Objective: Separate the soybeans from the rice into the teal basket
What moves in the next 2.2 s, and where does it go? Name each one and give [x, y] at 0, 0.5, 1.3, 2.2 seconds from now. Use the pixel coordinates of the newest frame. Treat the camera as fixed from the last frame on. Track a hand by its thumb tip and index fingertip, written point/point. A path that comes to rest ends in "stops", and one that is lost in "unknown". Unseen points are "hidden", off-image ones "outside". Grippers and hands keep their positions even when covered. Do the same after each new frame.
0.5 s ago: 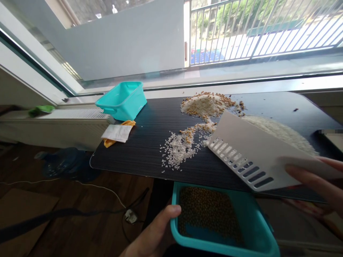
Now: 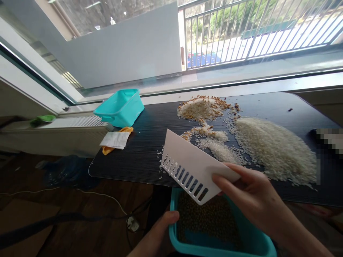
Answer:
white slotted plastic scraper: [194, 167] [245, 148] [175, 128] [200, 141]
teal basket with soybeans: [217, 225] [220, 224] [216, 216] [230, 226]
small pile of mixed rice and soybeans: [179, 145] [179, 145] [179, 145] [187, 154]
left hand: [179, 210]/[195, 201] [173, 246]/[184, 211] [176, 210]/[192, 203] [185, 212]/[205, 209]
right hand: [211, 176]/[204, 174] [273, 158]/[271, 156] [190, 123]/[189, 122] [230, 142]/[222, 139]

